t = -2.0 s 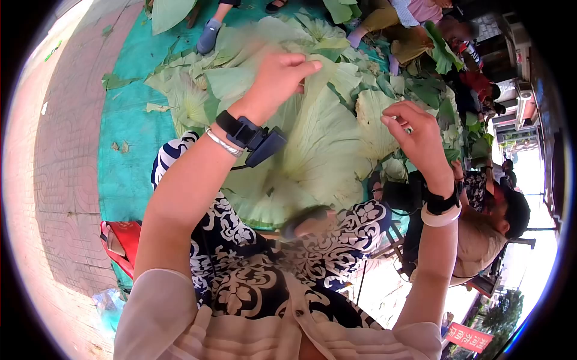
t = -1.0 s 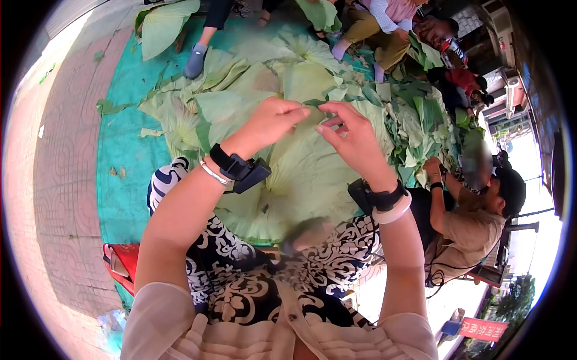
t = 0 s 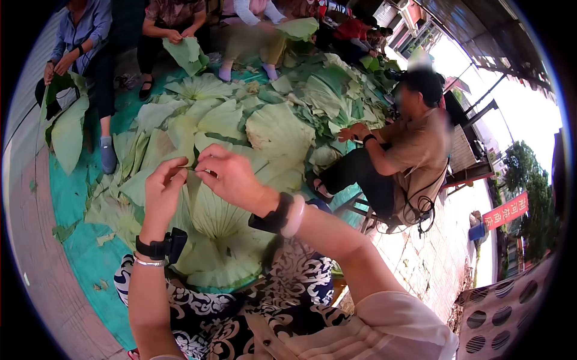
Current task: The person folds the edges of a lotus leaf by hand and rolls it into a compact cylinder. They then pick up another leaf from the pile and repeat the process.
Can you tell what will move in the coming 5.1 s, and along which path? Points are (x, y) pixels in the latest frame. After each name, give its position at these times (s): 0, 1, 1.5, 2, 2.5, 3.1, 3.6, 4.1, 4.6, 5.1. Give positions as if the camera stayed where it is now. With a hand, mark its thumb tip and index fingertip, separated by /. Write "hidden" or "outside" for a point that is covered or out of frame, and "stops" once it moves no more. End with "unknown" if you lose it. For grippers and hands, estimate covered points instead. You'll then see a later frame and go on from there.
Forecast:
left hand: (181, 173)/(185, 162) (180, 183)/(180, 180) (178, 182)/(180, 176) (197, 184)/(196, 184) (198, 183)/(199, 185) (190, 177)/(195, 182) (197, 189)/(197, 190) (194, 186)/(194, 187) (195, 192)/(194, 187) (195, 196)/(195, 192)
right hand: (203, 175)/(202, 172) (208, 187)/(208, 181) (210, 175)/(212, 175) (203, 183)/(204, 179) (207, 185)/(208, 182) (201, 185)/(201, 174) (205, 190)/(208, 184) (204, 190)/(205, 184) (205, 193)/(206, 184) (207, 195)/(208, 188)

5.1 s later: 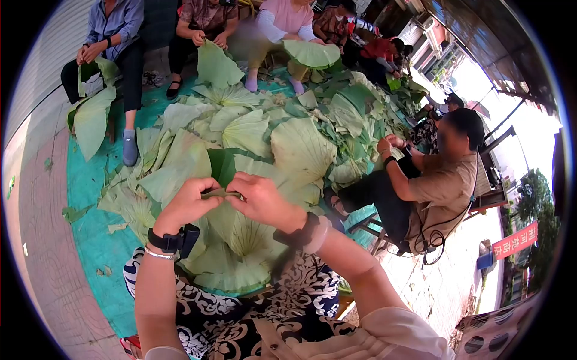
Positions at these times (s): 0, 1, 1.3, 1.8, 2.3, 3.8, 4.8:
large green lotus leaf: (239, 234) (238, 236) (238, 235) (239, 235) (234, 236) (229, 240) (226, 241)
left hand: (220, 200)/(219, 196) (218, 202)/(218, 196) (219, 204)/(218, 198) (220, 198)/(219, 195) (221, 200)/(219, 199) (216, 204)/(210, 198) (216, 200)/(207, 195)
right hand: (232, 200)/(233, 193) (231, 202)/(233, 195) (232, 207)/(232, 197) (233, 200)/(234, 194) (232, 205)/(230, 195) (227, 206)/(227, 200) (225, 204)/(223, 201)

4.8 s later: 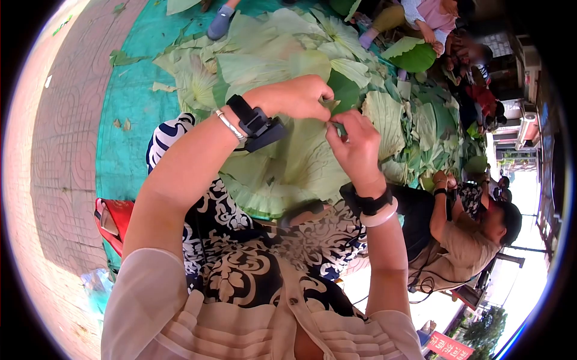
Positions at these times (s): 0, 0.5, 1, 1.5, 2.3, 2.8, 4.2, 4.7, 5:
large green lotus leaf: (307, 162) (306, 162) (304, 161) (303, 161) (301, 161) (299, 161) (360, 166) (322, 151) (326, 151)
left hand: (326, 116)/(316, 105) (320, 119)/(329, 102) (318, 122)/(321, 109) (322, 124)/(323, 109) (318, 126)/(321, 113) (319, 126)/(321, 110) (404, 111)/(401, 93) (343, 124)/(338, 113) (344, 126)/(340, 117)
right hand: (331, 126)/(336, 122) (334, 128)/(337, 124) (330, 130)/(333, 125) (330, 132)/(334, 128) (325, 134)/(332, 128) (326, 135)/(329, 131) (422, 122)/(430, 118) (350, 132)/(353, 129) (354, 137)/(356, 133)

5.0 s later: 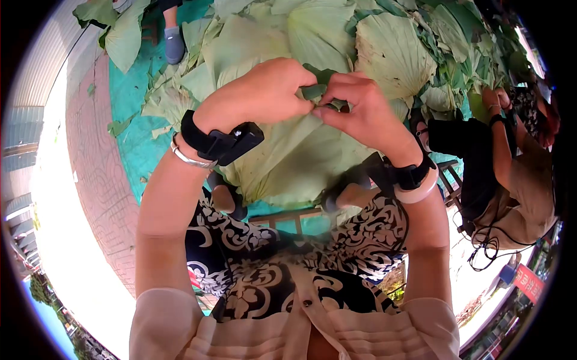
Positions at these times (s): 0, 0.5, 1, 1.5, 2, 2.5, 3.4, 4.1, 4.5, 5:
large green lotus leaf: (293, 153) (340, 193) (395, 232) (400, 229) (374, 242) (371, 229) (365, 226) stops
left hand: (304, 106)/(297, 93) (370, 134)/(368, 103) (442, 175)/(441, 152) (432, 177)/(425, 168) (408, 191)/(403, 178) (402, 178)/(395, 162) (392, 170)/(386, 156) (391, 177)/(389, 158) (396, 181)/(397, 162) (389, 175)/(392, 157)
right hand: (324, 114)/(325, 107) (386, 144)/(390, 136) (449, 195)/(444, 184) (441, 199)/(443, 183) (424, 208)/(427, 192) (413, 192)/(417, 178) (412, 190)/(411, 171) (407, 177)/(403, 165) (405, 169)/(401, 159) (408, 173)/(401, 160)

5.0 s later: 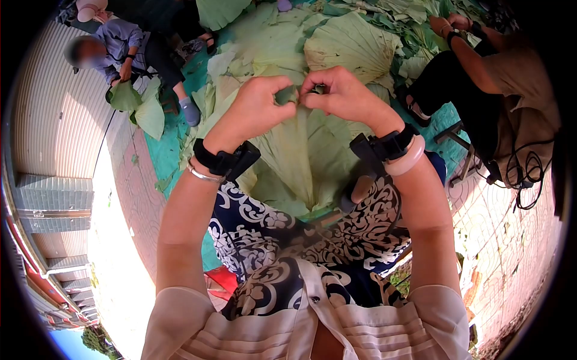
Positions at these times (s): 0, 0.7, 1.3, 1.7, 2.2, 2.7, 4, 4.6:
large green lotus leaf: (298, 151) (299, 151) (293, 150) (287, 156) (286, 151) (285, 151) (290, 155) (289, 155)
left hand: (287, 106)/(289, 96) (290, 103)/(290, 93) (286, 106)/(288, 96) (287, 111)/(287, 101) (279, 107)/(281, 100) (277, 107)/(279, 102) (281, 118)/(279, 111) (285, 122)/(282, 114)
right hand: (306, 100)/(304, 97) (304, 98)/(307, 95) (305, 100)/(305, 95) (305, 114)/(296, 95) (301, 90)/(290, 69) (297, 114)/(290, 98) (294, 116)/(291, 115) (299, 113)/(296, 113)

